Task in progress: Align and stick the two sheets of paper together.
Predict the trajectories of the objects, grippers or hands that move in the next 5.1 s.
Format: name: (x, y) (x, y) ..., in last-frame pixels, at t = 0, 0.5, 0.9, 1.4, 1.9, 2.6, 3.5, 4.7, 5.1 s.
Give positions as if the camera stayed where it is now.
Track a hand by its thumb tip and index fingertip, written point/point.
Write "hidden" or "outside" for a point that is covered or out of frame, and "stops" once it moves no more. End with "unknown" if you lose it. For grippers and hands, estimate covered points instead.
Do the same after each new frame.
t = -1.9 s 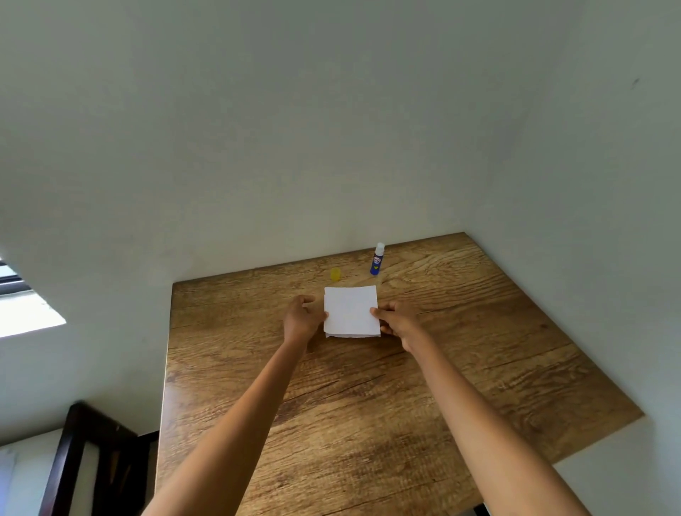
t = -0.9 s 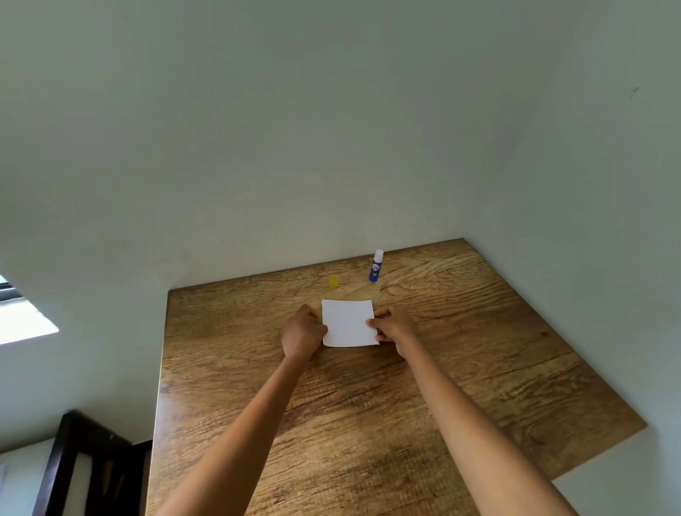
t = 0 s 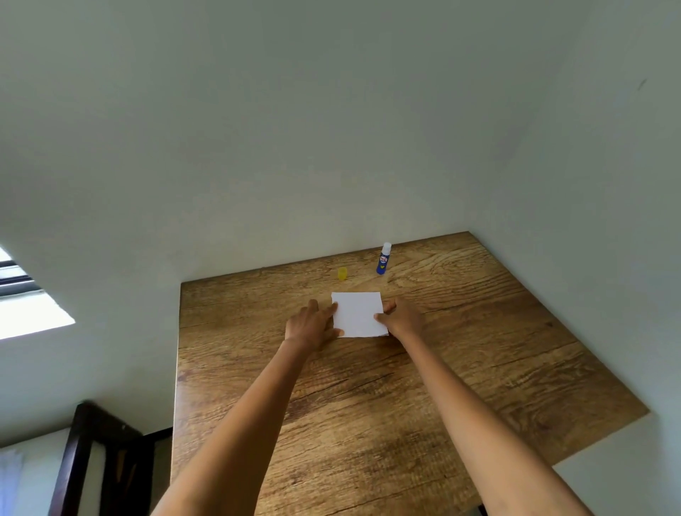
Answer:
left hand: (341, 331)/(334, 300) (339, 331)/(333, 301) (342, 330)/(333, 301) (340, 332)/(331, 296) (339, 329)/(330, 290) (340, 312)/(326, 286) (378, 328)/(372, 295) (340, 336)/(329, 292) (336, 311)/(333, 287)
right hand: (376, 313)/(385, 312) (346, 340)/(340, 333) (376, 351)/(375, 342) (352, 314)/(349, 289) (352, 305)/(353, 287) (375, 292)/(379, 294) (381, 328)/(399, 328) (348, 308)/(338, 292) (368, 298)/(374, 282)

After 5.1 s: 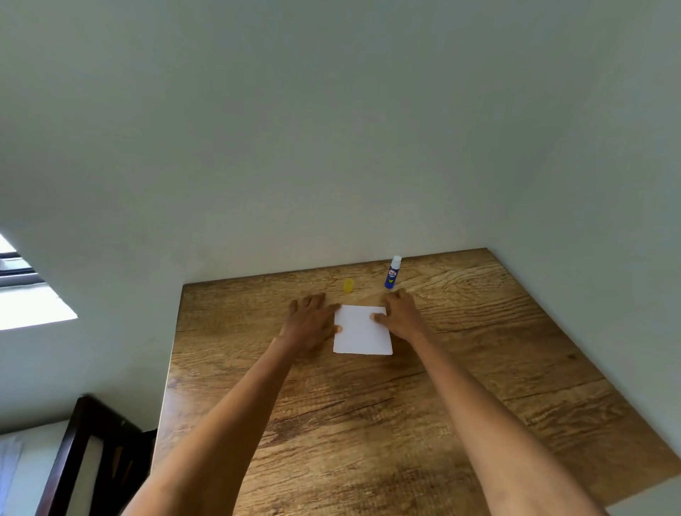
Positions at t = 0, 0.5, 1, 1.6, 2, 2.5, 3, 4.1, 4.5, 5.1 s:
white square paper sheets: (362, 330) (354, 332) (360, 329) (341, 341) (336, 328) (358, 335) (378, 314) (382, 306) (384, 330) (397, 314)
left hand: (338, 326)/(337, 299) (351, 299)/(351, 284) (346, 298)/(341, 298) (358, 301)/(355, 302) (334, 284)/(338, 286) (356, 301)/(349, 308) (343, 293)/(346, 304) (353, 305)/(350, 306) (362, 312)/(360, 321) (362, 315)/(359, 314)
right hand: (373, 314)/(381, 297) (372, 304)/(376, 305) (378, 299)/(382, 290) (358, 301)/(363, 295) (372, 325)/(377, 316) (364, 306)/(369, 320) (394, 294)/(393, 303) (393, 273)/(391, 288) (353, 302)/(356, 295) (382, 277)/(386, 282)

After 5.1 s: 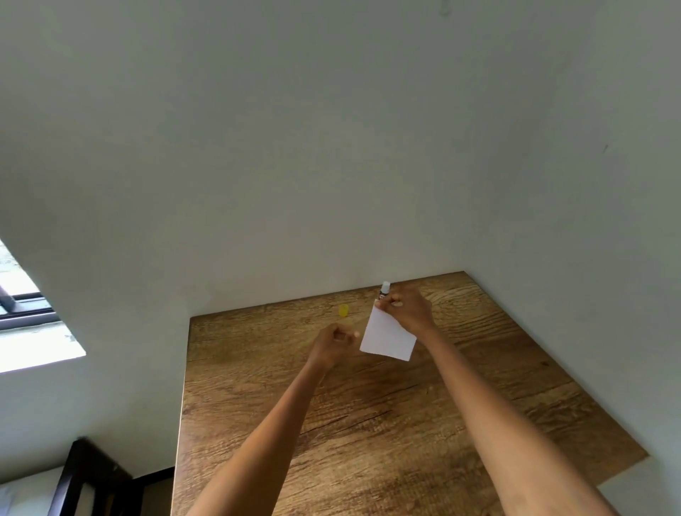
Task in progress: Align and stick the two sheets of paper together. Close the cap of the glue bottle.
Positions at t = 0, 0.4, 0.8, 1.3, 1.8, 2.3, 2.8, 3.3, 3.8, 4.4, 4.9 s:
white square paper sheets: (390, 332) (345, 325) (284, 319) (282, 330) stops
blue glue stick: (384, 291) (384, 291) (384, 291) (384, 291) (384, 291) (386, 286) (357, 242) (348, 225) (357, 207) (384, 182) (390, 180)
left hand: (360, 335)/(356, 334) (327, 319)/(326, 322) (265, 324)/(252, 317) (266, 335)/(257, 325) (359, 306)/(356, 291) (389, 286)/(387, 288) (355, 240)/(359, 238) (351, 224)/(357, 214) (361, 201)/(367, 193) (381, 172)/(392, 166) (384, 178)/(394, 168)
right hand: (375, 300)/(379, 304) (355, 298)/(368, 287) (304, 327)/(309, 321) (292, 334)/(308, 327) (387, 307)/(389, 308) (381, 288)/(377, 293) (356, 263)/(347, 261) (334, 249)/(349, 249) (342, 228)/(360, 233) (384, 203)/(367, 199) (375, 205)/(372, 203)

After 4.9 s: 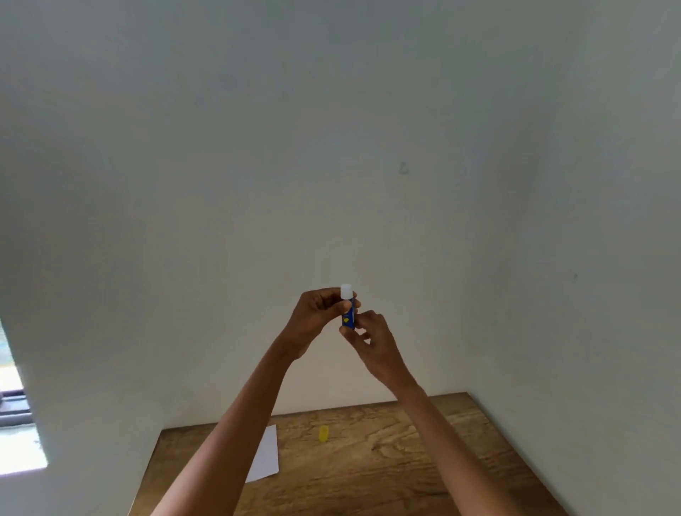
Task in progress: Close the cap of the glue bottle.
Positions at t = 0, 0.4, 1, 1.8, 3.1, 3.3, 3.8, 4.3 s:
blue glue stick: (348, 306) (350, 307) (352, 291) (353, 294) (311, 391) (311, 404) (323, 409) (325, 405)
left hand: (346, 302)/(356, 294) (350, 303)/(358, 293) (351, 284)/(360, 277) (354, 288)/(360, 277) (312, 386)/(315, 381) (312, 398)/(317, 392) (322, 402)/(329, 398) (326, 401)/(331, 392)
right hand: (341, 326)/(339, 323) (338, 325)/(349, 323) (348, 310)/(345, 310) (337, 307)/(353, 312) (317, 400)/(314, 400) (307, 423)/(308, 431) (314, 428)/(314, 432) (316, 424)/(321, 427)

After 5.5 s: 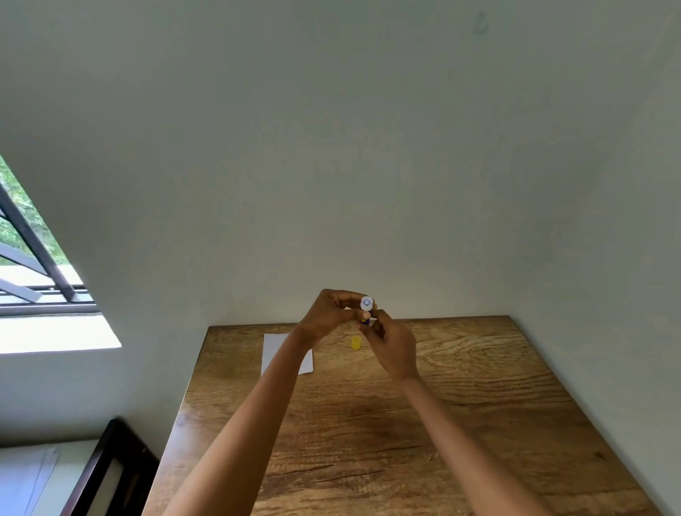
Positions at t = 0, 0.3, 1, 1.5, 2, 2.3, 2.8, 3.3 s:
blue glue stick: (366, 311) (353, 312) (333, 315) (348, 309) (377, 299) (385, 303) (371, 319) (346, 332)
yellow glue cap: (355, 343) (355, 343) (355, 343) (368, 311) (388, 288) (392, 294) (376, 310) (350, 319)
left hand: (366, 315)/(372, 301) (355, 316)/(359, 304) (340, 313)/(338, 305) (352, 313)/(353, 306) (384, 302)/(383, 292) (393, 306)/(391, 297) (370, 323)/(370, 306) (330, 314)/(348, 314)
right hand: (357, 321)/(365, 317) (344, 326)/(348, 317) (352, 342)/(363, 323) (365, 311)/(372, 312) (386, 287)/(389, 282) (391, 295)/(392, 287) (372, 315)/(374, 302) (346, 325)/(347, 312)

